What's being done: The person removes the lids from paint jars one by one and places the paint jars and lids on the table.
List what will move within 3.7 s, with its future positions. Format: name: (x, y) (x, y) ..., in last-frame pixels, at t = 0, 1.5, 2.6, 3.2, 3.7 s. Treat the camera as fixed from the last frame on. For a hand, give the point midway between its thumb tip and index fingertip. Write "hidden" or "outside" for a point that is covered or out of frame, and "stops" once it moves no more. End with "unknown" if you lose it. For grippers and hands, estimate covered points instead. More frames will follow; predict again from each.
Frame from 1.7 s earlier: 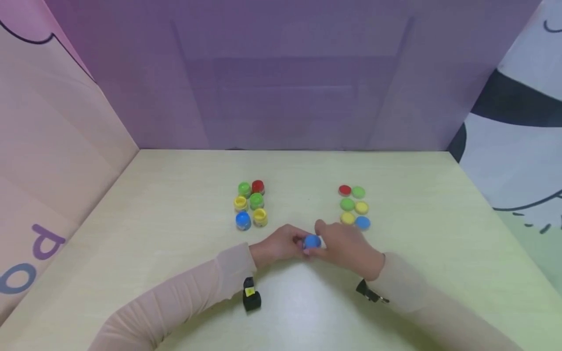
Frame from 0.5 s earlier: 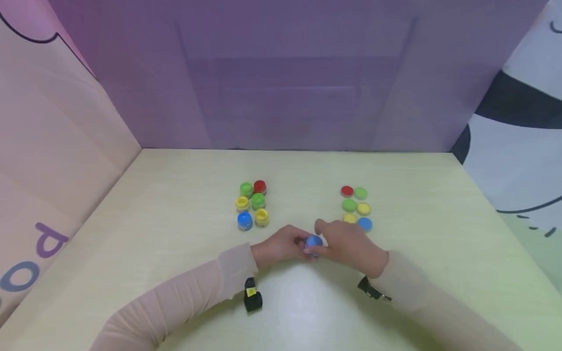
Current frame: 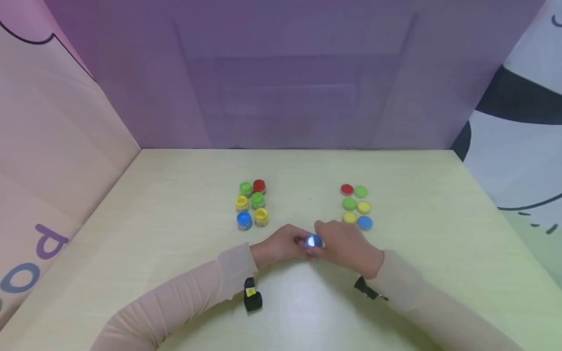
blue paint jar: (313, 246) (313, 245) (312, 245) (286, 242) (274, 239)
blue jar lid: (313, 240) (314, 240) (328, 234) (350, 236) (351, 239)
left hand: (319, 251) (319, 252) (319, 249) (292, 244) (279, 241)
right hand: (317, 247) (318, 247) (330, 236) (351, 240) (352, 243)

